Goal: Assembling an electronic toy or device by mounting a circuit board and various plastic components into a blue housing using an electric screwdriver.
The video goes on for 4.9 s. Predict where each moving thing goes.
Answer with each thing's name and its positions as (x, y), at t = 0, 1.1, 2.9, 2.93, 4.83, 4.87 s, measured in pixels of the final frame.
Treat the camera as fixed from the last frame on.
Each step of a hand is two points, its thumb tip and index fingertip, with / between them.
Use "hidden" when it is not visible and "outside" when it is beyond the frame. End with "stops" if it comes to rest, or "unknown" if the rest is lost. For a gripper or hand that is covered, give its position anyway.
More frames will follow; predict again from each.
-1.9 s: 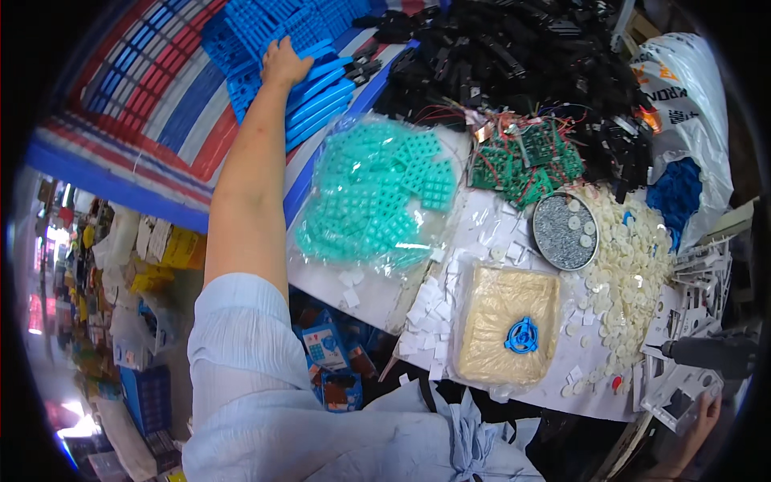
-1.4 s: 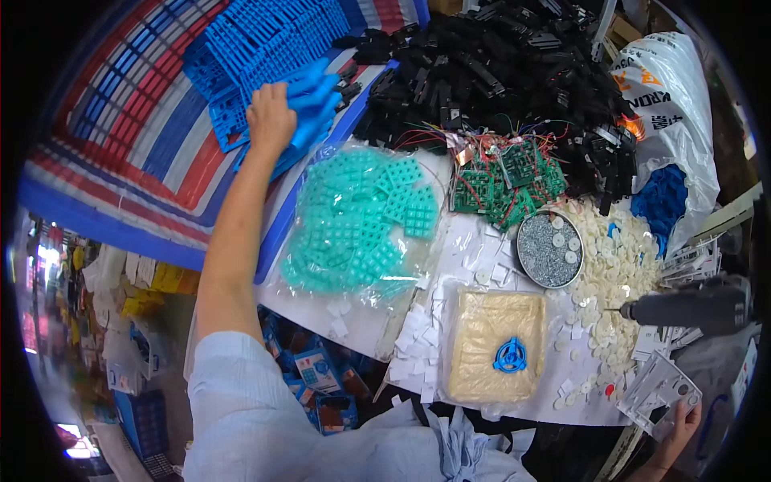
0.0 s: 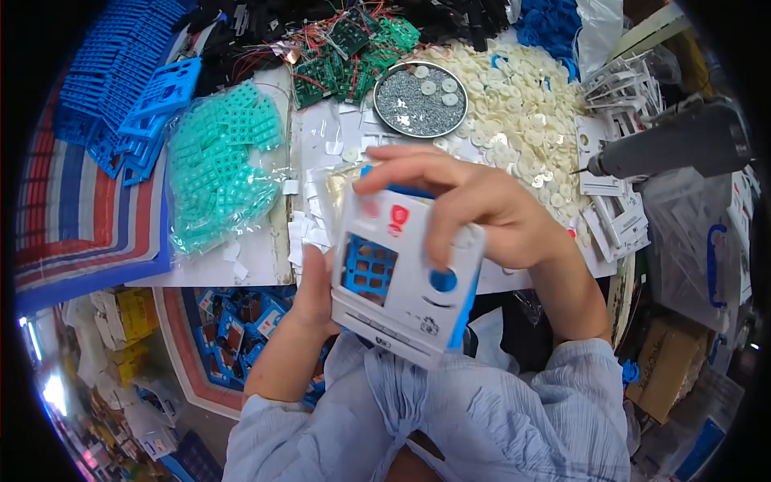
blue plastic housing: (416, 247) (394, 230) (357, 216) (357, 216) (376, 277) (379, 270)
white printed faceplate: (404, 275) (347, 275) (315, 255) (314, 255) (360, 305) (359, 301)
left hand: (313, 242)/(382, 224) (322, 281)/(301, 209) (289, 261)/(273, 223) (287, 261)/(271, 223) (277, 218)/(342, 225) (296, 214)/(353, 230)
right hand: (448, 242)/(442, 237) (417, 272)/(389, 234) (375, 282)/(366, 223) (374, 287)/(366, 226) (438, 259)/(427, 236) (440, 254)/(427, 234)

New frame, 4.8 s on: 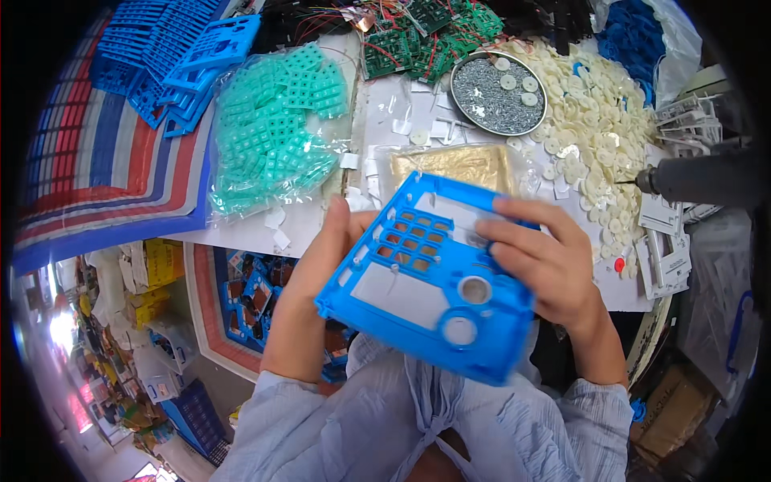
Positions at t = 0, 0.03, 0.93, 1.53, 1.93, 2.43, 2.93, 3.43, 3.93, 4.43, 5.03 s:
blue plastic housing: (430, 275) (434, 267) (452, 217) (455, 218) (456, 209) (453, 208) (453, 208) (454, 211) stops
white printed faceplate: (400, 293) (400, 288) (442, 254) (443, 252) hidden hidden hidden hidden hidden hidden hidden
white plastic gear disc: hidden hidden hidden hidden hidden hidden (471, 287) (495, 229) (482, 229) (482, 224) (484, 230)
left hand: (334, 194)/(401, 212) (356, 194)/(412, 218) (418, 228)/(379, 173) (412, 226)/(391, 169) (446, 281)/(458, 245) (457, 274)/(465, 251) (462, 300)/(458, 306) (438, 254)/(452, 224) (447, 259)/(470, 236) (447, 248)/(469, 230) (454, 250)/(472, 235)
right hand: (498, 268)/(494, 244) (501, 263)/(495, 242) (495, 229)/(503, 179) (500, 231)/(500, 187) (539, 171)/(544, 151) (559, 159)/(556, 148) (477, 289)/(485, 272) (503, 228)/(512, 225) (494, 232)/(498, 226) (496, 233)/(491, 219) (552, 251)/(546, 233)

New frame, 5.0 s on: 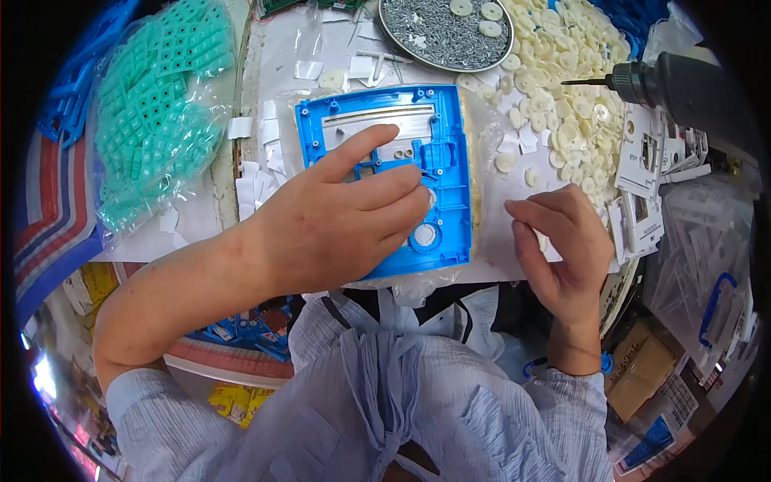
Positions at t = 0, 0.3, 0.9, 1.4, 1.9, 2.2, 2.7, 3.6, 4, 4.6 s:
dark grey electric screwdriver: (693, 96) (693, 96) (704, 179) (710, 274) (676, 349) (671, 358) (607, 301) (712, 127) (745, 187) (745, 187)
green rubber keypad: hidden hidden hidden hidden hidden hidden hidden (203, 35) (201, 74) (400, 220)
left hand: (390, 230)/(412, 208) (388, 238)/(405, 208) (458, 21)/(447, 19) (438, 227)/(444, 219) (425, 257)/(431, 246) (427, 261)/(427, 241) (416, 238)/(407, 211) (206, 58)/(202, 29) (194, 103)/(176, 75) (288, 232)/(279, 213)
right hand: (520, 225)/(515, 205) (598, 220)/(607, 195) (741, 188)/(716, 109) (688, 337)/(732, 229) (605, 437)/(672, 331) (586, 438)/(659, 338) (420, 242)/(468, 215) (665, 89)/(689, 54) (700, 352)/(743, 337) (401, 218)/(394, 187)

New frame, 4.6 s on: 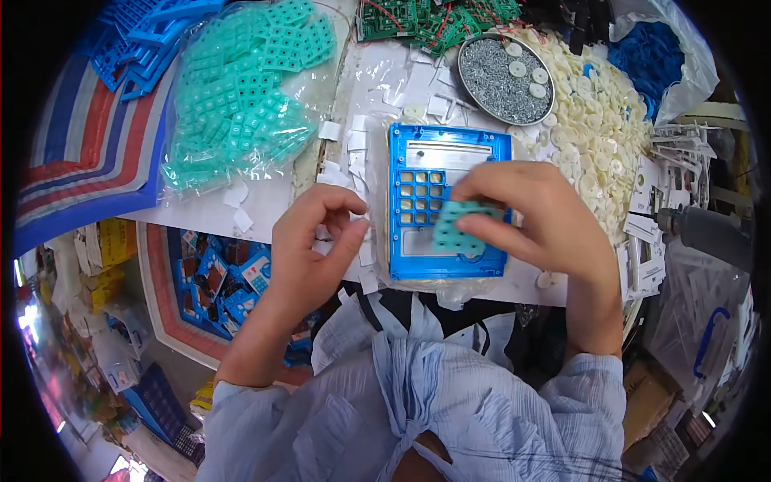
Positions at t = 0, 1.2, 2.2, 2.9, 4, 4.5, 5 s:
green rubber keypad: (465, 228) hidden (424, 198) (423, 198) (418, 193) stops
brown circuit board with wires: hidden hidden hidden outside (351, 143) (329, 150) (392, 227)
left hand: (359, 227)/(357, 208) (382, 245)/(402, 226) (439, 27)/(441, 4) outside (329, 186)/(352, 129) (302, 171)/(351, 146) (374, 242)/(394, 231)
right hand: (466, 226)/(463, 203) (417, 294)/(411, 193) (414, 290)/(405, 204) (457, 257)/(455, 219) (437, 102)/(426, 122) (395, 119)/(390, 121) (384, 109)/(358, 127)

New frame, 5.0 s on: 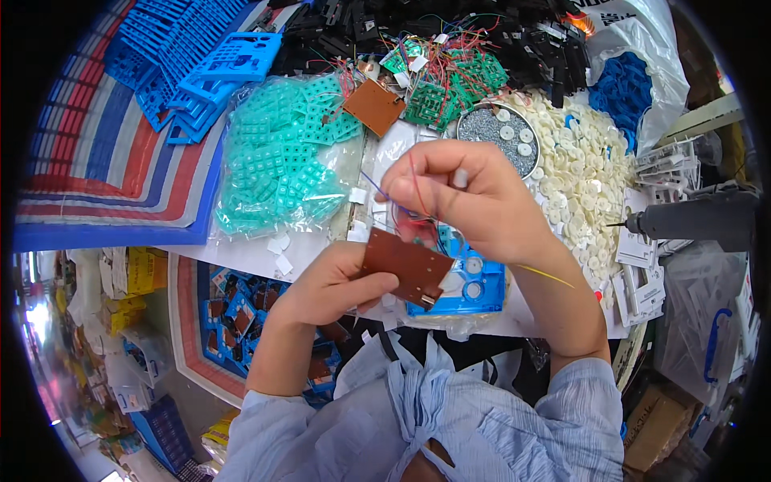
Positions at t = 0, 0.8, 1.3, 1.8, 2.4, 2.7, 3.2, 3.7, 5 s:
brown circuit board with wires: (405, 268) (351, 218) (385, 270) (413, 330) (452, 292) (451, 248) (440, 249) stops
left hand: (393, 281)/(408, 274) (334, 237)/(377, 200) (377, 294)/(402, 263) (408, 341)/(431, 323) (421, 356)/(440, 316) (420, 354)/(430, 302) (390, 345)/(398, 297) (418, 321)/(428, 270) (481, 136)/(477, 136)
right hand: (397, 188)/(381, 198) (406, 238)/(393, 233) (462, 291)/(445, 266) (514, 380)/(503, 362) (464, 281)/(455, 265) (448, 231)/(442, 223) (437, 233)/(434, 216) (448, 311)/(443, 250) (445, 326)/(442, 273)

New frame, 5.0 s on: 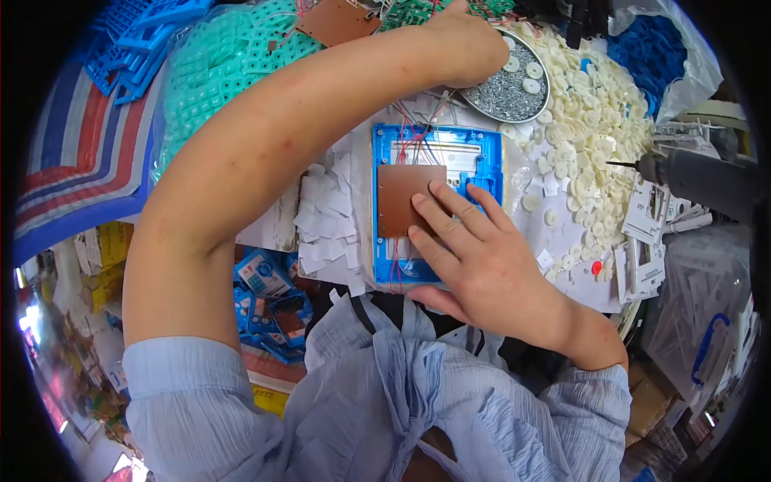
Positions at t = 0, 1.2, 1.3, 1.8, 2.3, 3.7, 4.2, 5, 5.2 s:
dark grey electric screwdriver: (705, 178) (646, 336) (629, 323) (605, 290) (570, 311) (650, 254) (606, 206) (623, 256) (603, 211)
left hand: (469, 64)/(463, 64) (417, 252)/(415, 245) (415, 252)/(412, 245) (372, 212)/(368, 209) (385, 230)/(391, 225) (487, 80)/(492, 84) (492, 52)/(477, 53) (412, 221)/(410, 207) (365, 144)/(367, 134)
right hand: (422, 296)/(417, 232) (530, 422)/(598, 303) (507, 400)/(574, 281) (467, 328)/(510, 244) (386, 286)/(424, 254) (553, 264)/(584, 188) (443, 195)/(475, 150) (508, 304)/(515, 186) (455, 222)/(472, 131)

